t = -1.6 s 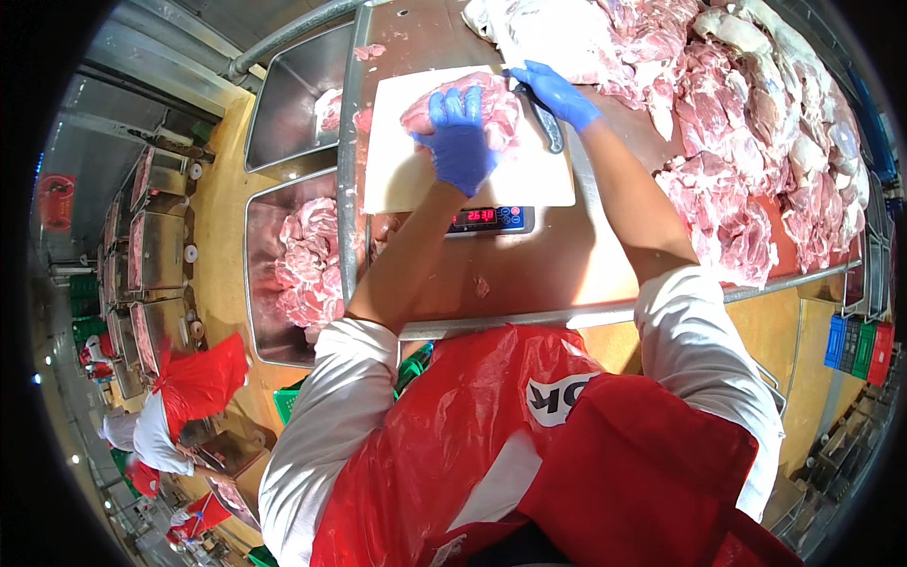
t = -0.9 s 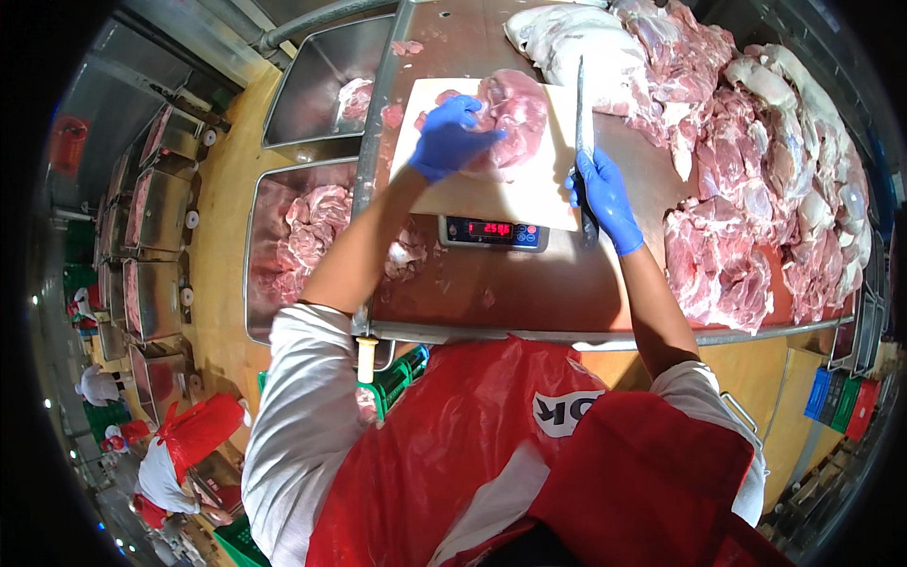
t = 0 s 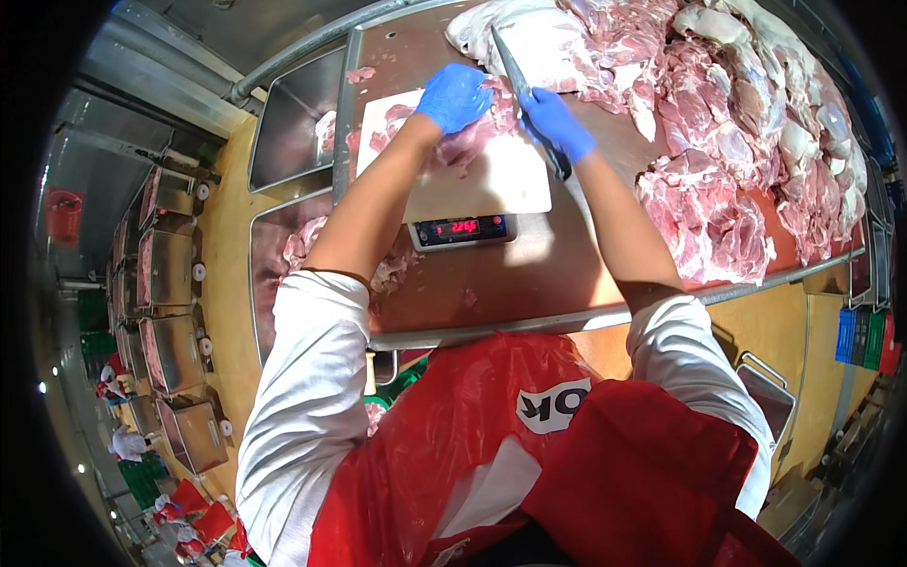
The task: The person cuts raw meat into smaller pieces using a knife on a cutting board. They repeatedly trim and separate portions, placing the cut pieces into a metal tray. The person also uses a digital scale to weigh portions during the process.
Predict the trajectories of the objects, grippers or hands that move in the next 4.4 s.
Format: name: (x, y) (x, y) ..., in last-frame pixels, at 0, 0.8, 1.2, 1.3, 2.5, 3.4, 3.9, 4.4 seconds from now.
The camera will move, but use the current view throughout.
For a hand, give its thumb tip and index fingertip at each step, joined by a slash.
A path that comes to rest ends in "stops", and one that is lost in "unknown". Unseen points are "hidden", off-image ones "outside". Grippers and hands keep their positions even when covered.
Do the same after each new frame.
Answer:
long knife with black handle: (527, 102) (550, 157) (468, 134) (454, 142) (520, 133) (457, 176) (538, 211) (566, 175)
rounded pink meat portion: (465, 125) (435, 132) stops
thin pink meat slice: hidden hidden hidden hidden hidden (407, 215) (373, 236) hidden
left hand: (490, 90)/(483, 90) (241, 90)/(243, 87) (465, 215)/(466, 204) (477, 233)/(477, 223) (465, 187)/(456, 179) (399, 229)/(391, 220) (354, 232)/(345, 226) (275, 97)/(274, 80)
right hand: (518, 97)/(518, 113) (558, 173)/(563, 178) (480, 136)/(473, 129) (472, 139)/(462, 132) (528, 135)/(521, 132) (481, 191)/(480, 178) (560, 223)/(564, 214) (560, 194)/(565, 205)

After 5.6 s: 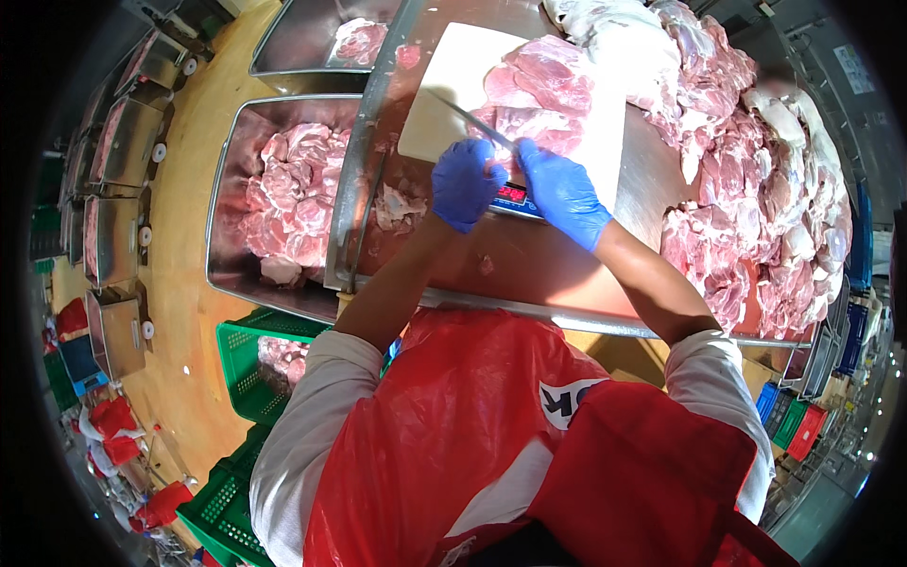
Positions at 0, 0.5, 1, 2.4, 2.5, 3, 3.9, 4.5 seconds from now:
long knife with black handle: (503, 142) (607, 195) (577, 185) (649, 265) (644, 261) (641, 206) (608, 72) (574, 67)
rounded pink meat portion: (536, 96) (536, 105) (537, 100) (544, 131) (545, 132) (535, 98) (522, 100) (525, 113)
left hand: (495, 164)/(489, 152) (487, 179)/(478, 172) (465, 184)/(456, 171) (540, 129)/(556, 93) (537, 146)/(557, 103) (519, 124)/(564, 86) (406, 44)/(408, 33) (524, 127)/(482, 87)
right hand: (520, 164)/(528, 155) (647, 213)/(646, 200) (600, 201)/(599, 193) (640, 276)/(634, 282) (635, 272)/(629, 278) (632, 223)/(627, 230) (607, 56)/(592, 61) (575, 69)/(554, 71)

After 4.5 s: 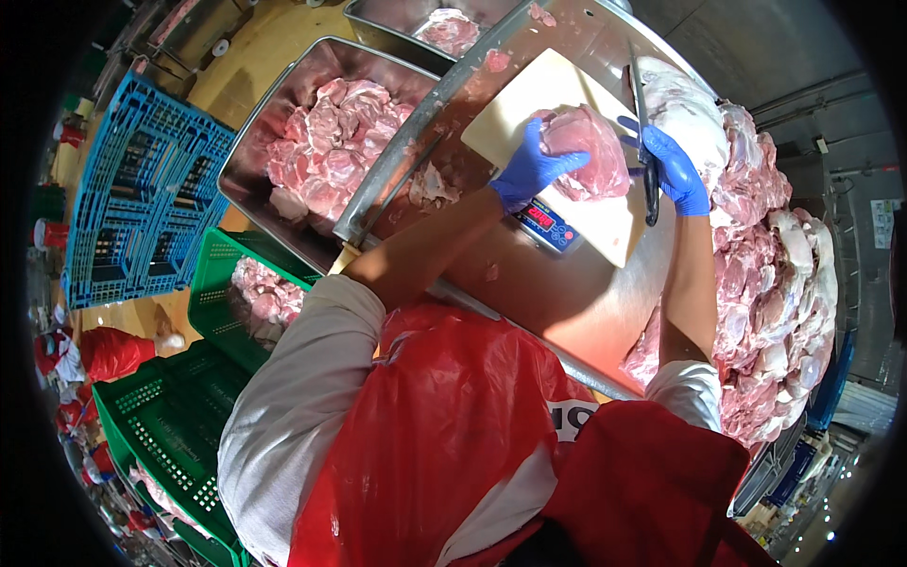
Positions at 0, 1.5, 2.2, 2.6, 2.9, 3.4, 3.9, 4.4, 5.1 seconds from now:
long knife with black handle: (643, 130) (644, 343) (675, 423) (704, 388) (682, 387) (678, 387) (670, 345) (680, 352) (679, 362)
large raw pork slab: (663, 347) (663, 347) (690, 360) (692, 361) (697, 352) (687, 313) (706, 315) (697, 310) (703, 323)
white fat scrap: hidden hidden hidden hidden hidden hidden hidden (679, 308) (667, 339)
left hand: (583, 162)/(561, 114) (558, 235)/(574, 228) (665, 305)/(688, 273) (653, 314)/(688, 271) (679, 288)/(711, 271) (609, 297)/(610, 279) (669, 294)/(673, 284) (628, 283)/(630, 262) (634, 321)/(647, 289)
right hand: (645, 132)/(625, 127) (640, 344)/(630, 346) (673, 422)/(668, 417) (705, 388)/(699, 384) (680, 386)/(675, 380) (677, 384)/(669, 376) (671, 349)/(665, 348) (682, 353)/(674, 349) (674, 368)/(666, 373)

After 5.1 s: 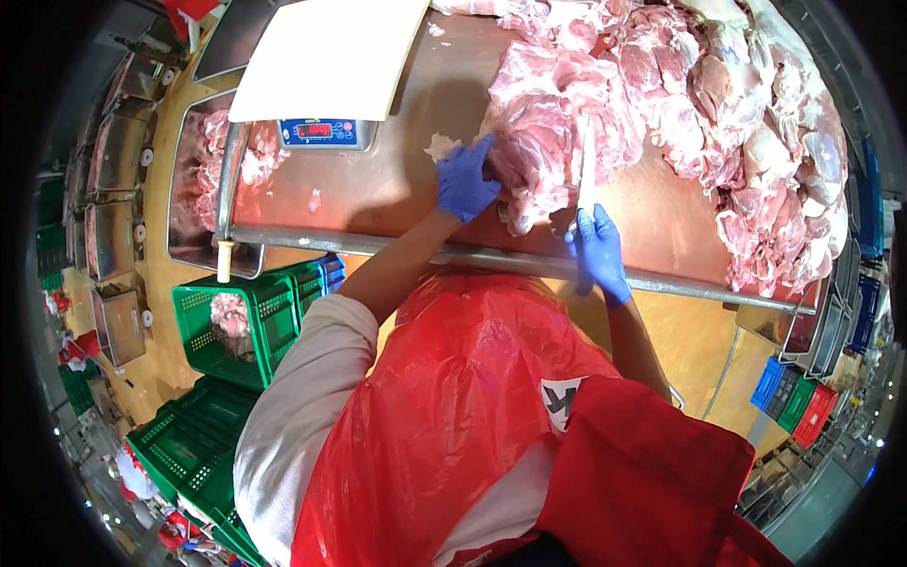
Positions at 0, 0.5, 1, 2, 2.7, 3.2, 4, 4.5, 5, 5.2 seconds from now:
long knife with black handle: (585, 201) (575, 192) (528, 162) (577, 205) (601, 250) (552, 193) (583, 219) (502, 156) (558, 221) (499, 157)
pork shank piece with white skin: hidden hidden hidden hidden hidden hidden (468, 186) (474, 204) (473, 219) (476, 225)
left hand: (501, 179)/(492, 137) (515, 124)/(503, 109) (488, 144)/(482, 138) (509, 203)/(518, 185) (478, 173)/(473, 163) (489, 216)/(494, 202) (446, 199)/(443, 174) (496, 166)/(473, 157) (495, 179)/(495, 172) (486, 187)/(480, 176)
right hand: (581, 211)/(575, 222) (571, 216)/(575, 215) (539, 189)/(544, 183) (597, 230)/(600, 228) (620, 270)/(620, 262) (566, 218)/(572, 209) (592, 250)/(597, 247) (519, 187)/(522, 180) (582, 261)/(583, 250) (512, 186)/(522, 177)

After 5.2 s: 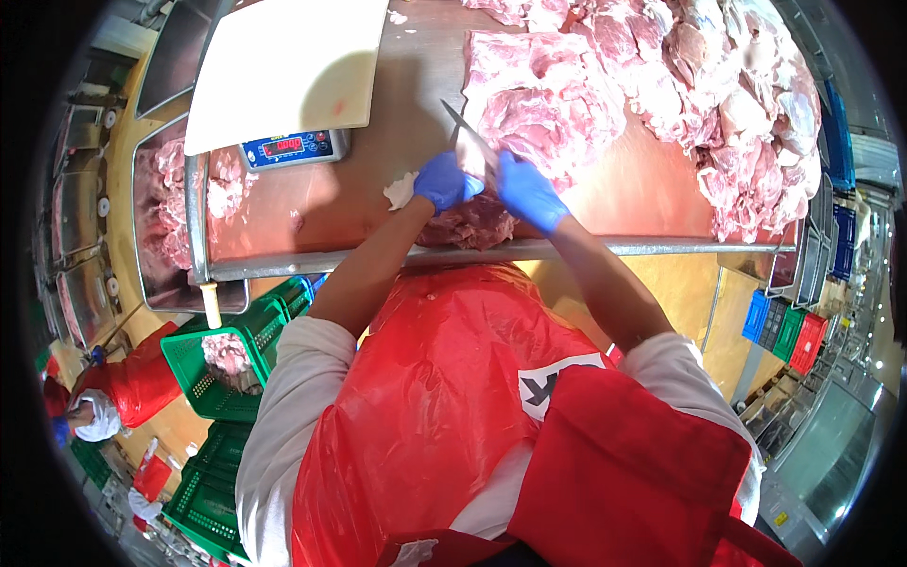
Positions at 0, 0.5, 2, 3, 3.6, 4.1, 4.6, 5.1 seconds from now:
long knife with black handle: (482, 145) (477, 154) (491, 107) (621, 68) (580, 124) (596, 172) (589, 167) (617, 193)
large raw pork slab: (541, 108) (533, 104) (533, 104) (533, 104) (521, 114) (523, 124) (505, 123) (511, 126)
pork shank piece with white skin: (468, 217) (472, 212) (209, 483) hidden hidden hidden hidden hidden
left hand: (472, 177)/(463, 166) (480, 196)/(468, 182) (198, 549)/(183, 544) (455, 199)/(438, 174) (494, 125)/(465, 78) (479, 99)/(472, 76) (517, 198)/(533, 165) (506, 188)/(513, 151)
right hand: (500, 173)/(508, 162) (509, 182)/(508, 170) (517, 137)/(514, 136) (616, 70)/(611, 75) (573, 124)/(569, 125) (592, 177)/(583, 179) (587, 165)/(577, 166) (611, 194)/(600, 196)

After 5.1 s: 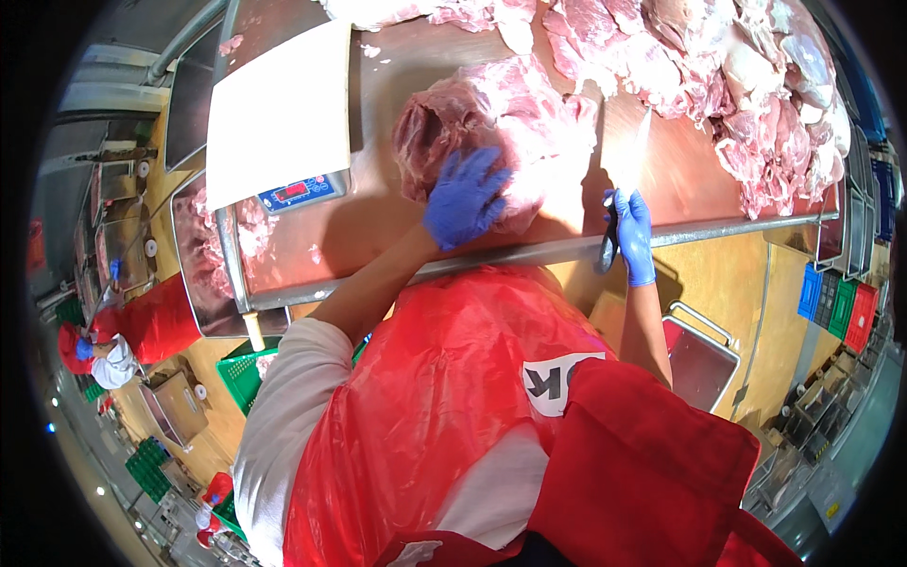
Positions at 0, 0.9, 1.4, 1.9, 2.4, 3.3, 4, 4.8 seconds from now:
long knife with black handle: (625, 189) (569, 201) (583, 213) (512, 119) (545, 198) (516, 215) (572, 226) (569, 212)
large raw pork slab: (489, 139) (493, 145) (508, 165) (508, 174) (505, 171) (496, 153) (469, 149) (469, 149)
long pink meat cut: hidden hidden hidden hidden hidden (461, 219) (410, 232) (390, 265)
left hand: (500, 199)/(500, 162) (437, 105)/(426, 102) (497, 138)/(493, 133) (485, 149)/(485, 135) (493, 159)/(485, 146) (447, 212)/(441, 185) (366, 243)/(342, 212) (350, 297)/(320, 257)
right hand: (617, 190)/(608, 194) (568, 211)/(564, 213) (582, 219)/(579, 224) (508, 122)/(505, 126) (530, 185)/(505, 169) (536, 228)/(519, 218) (590, 238)/(585, 232) (587, 218)/(582, 210)

